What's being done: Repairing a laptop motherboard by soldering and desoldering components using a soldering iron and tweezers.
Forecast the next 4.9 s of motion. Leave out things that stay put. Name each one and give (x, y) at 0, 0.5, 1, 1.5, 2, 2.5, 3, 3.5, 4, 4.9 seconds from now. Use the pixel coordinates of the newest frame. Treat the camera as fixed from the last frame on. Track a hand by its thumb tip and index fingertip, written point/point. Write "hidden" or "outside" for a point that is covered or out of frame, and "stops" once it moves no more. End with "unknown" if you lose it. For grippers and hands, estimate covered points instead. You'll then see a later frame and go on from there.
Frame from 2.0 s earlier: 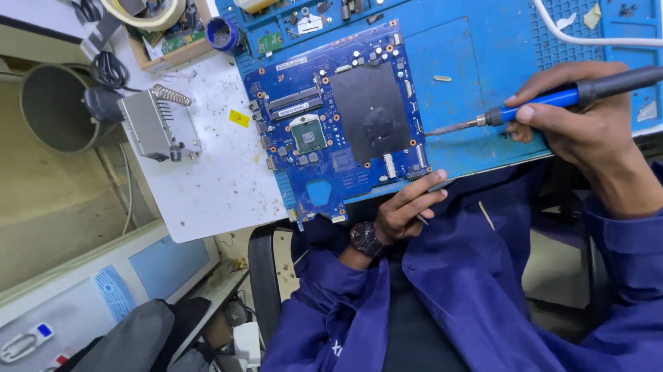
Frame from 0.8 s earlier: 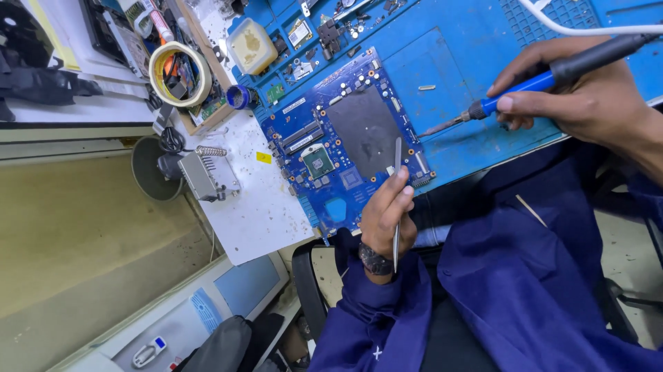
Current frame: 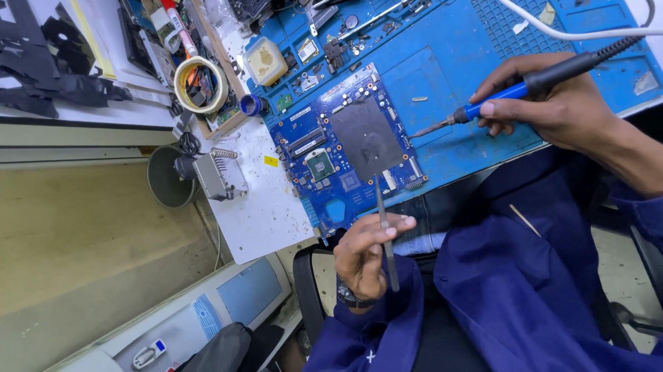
metal tweezers: (385, 232) (375, 213) (370, 196) (368, 197) (370, 204) (365, 190) (370, 193) (378, 188) stops
left hand: (379, 244)/(393, 234) (389, 212)/(389, 189) (385, 191)/(391, 178) (380, 189)/(385, 177) (384, 198)/(381, 186) (379, 177)/(380, 171) (387, 178)/(387, 171) (393, 174)/(391, 168) stops

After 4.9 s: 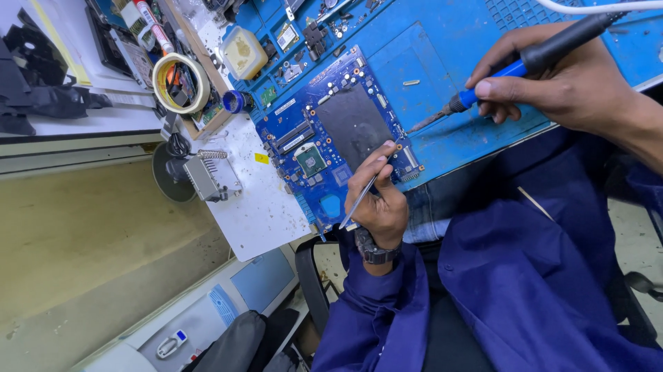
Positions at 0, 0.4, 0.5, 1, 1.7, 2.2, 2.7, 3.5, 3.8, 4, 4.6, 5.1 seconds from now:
blue and black soldering iron: (506, 74) (505, 76) (500, 72) (491, 75) (493, 77) (496, 77) (496, 81) (506, 64) (508, 56) (510, 57) (514, 43) (508, 66)
metal tweezers: (368, 188) (368, 188) (369, 187) (369, 190) (366, 190) (369, 191) (370, 192) (374, 190) (371, 201) (373, 194) (375, 195) (377, 189)
left hand: (386, 168)/(383, 161) (386, 168)/(383, 160) (388, 167)/(383, 160) (388, 170)/(384, 163) (381, 170)/(377, 163) (385, 170)/(379, 163) (386, 170)/(381, 164) (388, 166)/(386, 160) (385, 174)/(386, 164) (388, 182)/(380, 164) (379, 184)/(381, 173) (377, 168)/(379, 162)
right hand: (477, 92)/(470, 86) (475, 100)/(468, 85) (474, 95)/(465, 78) (461, 89)/(456, 84) (462, 92)/(456, 86) (464, 96)/(458, 88) (468, 100)/(460, 91) (479, 76)/(471, 71) (488, 61)/(480, 53) (485, 66)/(475, 69) (499, 52)/(491, 49) (497, 75)/(488, 65)

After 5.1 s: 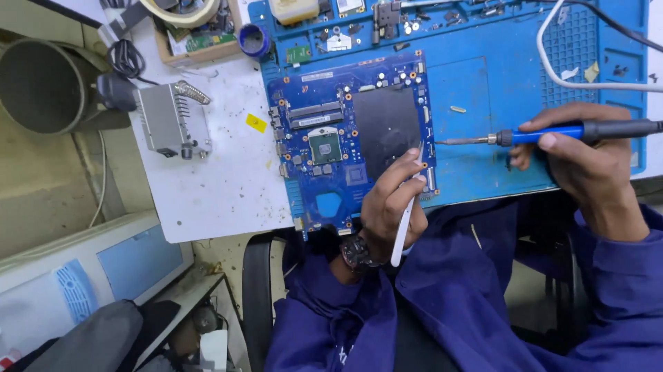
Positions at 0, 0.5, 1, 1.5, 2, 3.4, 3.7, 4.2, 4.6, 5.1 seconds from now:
right hand: (535, 139)/(525, 126) (526, 136)/(517, 128) (532, 136)/(522, 127) (527, 146)/(519, 139) (528, 146)/(518, 139) (525, 145)/(517, 133) (522, 149)/(513, 138) (522, 148)/(513, 138) (525, 142)/(518, 133) (534, 138)/(526, 130)

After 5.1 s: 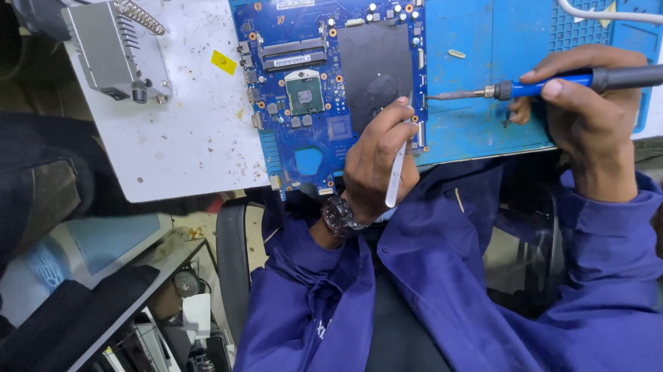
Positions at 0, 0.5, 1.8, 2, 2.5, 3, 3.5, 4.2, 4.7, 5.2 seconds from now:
blue and black soldering iron: (552, 85) (547, 92) (549, 87) (546, 89) (546, 90) (553, 86) (585, 66) (627, 25) (612, 25) (611, 25)
metal tweezers: (400, 152) (399, 152) (402, 149) (403, 147) (406, 147) (404, 147) (423, 244) (472, 76) (442, 77) (449, 72)
left hand: (404, 126)/(412, 126) (408, 130)/(413, 129) (407, 130)/(416, 126) (405, 130)/(415, 125) (400, 136)/(418, 125) (403, 129)/(416, 123) (444, 215)/(455, 209) (469, 35)/(468, 57) (427, 26)/(433, 57) (438, 36)/(442, 51)
right hand: (536, 86)/(527, 77) (531, 94)/(518, 81) (534, 88)/(527, 77) (530, 91)/(520, 80) (530, 94)/(523, 82) (542, 87)/(532, 78) (582, 59)/(569, 56) (643, 16)/(622, 10) (622, 21)/(615, 11) (620, 21)/(612, 8)

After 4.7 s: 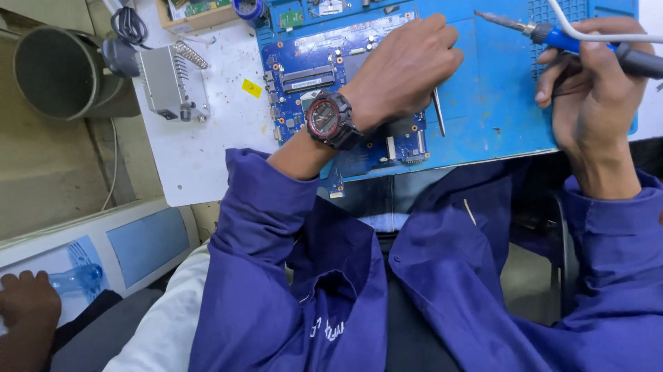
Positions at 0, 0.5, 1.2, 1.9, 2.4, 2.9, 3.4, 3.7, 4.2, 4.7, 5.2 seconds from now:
blue and black soldering iron: (576, 43) (575, 43) (570, 45) (573, 48) (573, 51) (544, 64) (528, 72) (525, 77) (517, 101) (516, 107) (528, 133)
metal tweezers: (434, 95) (439, 90) (433, 92) (434, 98) (426, 101) (387, 133) (387, 130) stops
small white ribbon cable connector: hidden hidden hidden (453, 82) (435, 97) (416, 113) stops
left hand: (418, 54)/(424, 78) (428, 61)/(430, 73) (413, 64)/(426, 76) (442, 85)/(437, 82) (442, 88)/(438, 74) (418, 116)/(413, 104) (417, 119)/(413, 102) (418, 118)/(413, 104) (417, 116)/(415, 102) (414, 118)/(410, 101) (411, 114)/(411, 100)
right hand: (583, 39)/(577, 32) (581, 39)/(574, 30) (583, 37)/(572, 33) (578, 40)/(571, 35) (580, 39)/(563, 40) (558, 59)/(537, 53) (547, 75)/(523, 64) (547, 78)/(524, 69) (537, 97)/(520, 89) (539, 104)/(517, 96) (555, 129)/(533, 125)

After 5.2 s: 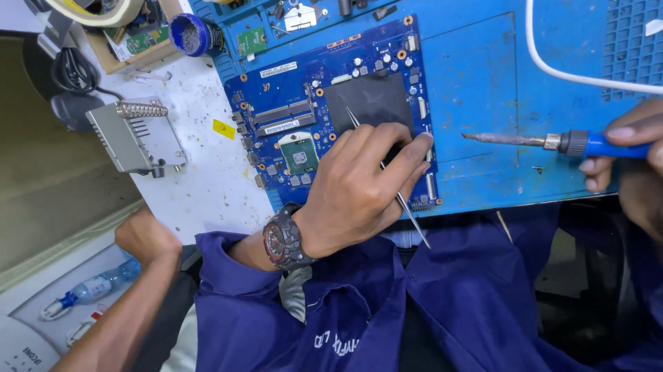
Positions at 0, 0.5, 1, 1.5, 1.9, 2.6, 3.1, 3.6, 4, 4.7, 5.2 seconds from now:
blue and black soldering iron: (601, 146) (581, 171) (568, 166) (559, 172) (555, 173) (554, 173) (552, 173) (587, 140) (612, 120) (612, 121) (555, 168)
metal tweezers: (388, 178) (390, 178) (385, 179) (384, 181) (384, 180) (384, 180) (383, 180) (403, 211) (496, 216) (519, 164) (519, 164)
left hand: (426, 159)/(424, 142) (419, 152)/(423, 141) (426, 157)/(424, 139) (432, 160)/(427, 137) (433, 158)/(428, 137) (432, 156)/(425, 140) (430, 155)/(425, 137) (443, 198)/(439, 202) (533, 254)/(507, 247) (468, 220)/(478, 202) (425, 175)/(418, 143)
right hand: (645, 146)/(609, 131) (620, 167)/(587, 158) (602, 166)/(568, 153) (594, 174)/(560, 162) (588, 176)/(555, 161) (590, 179)/(554, 162) (588, 179)/(553, 161) (631, 138)/(592, 125) (662, 115)/(605, 107) (659, 120)/(602, 107) (556, 173)/(545, 146)

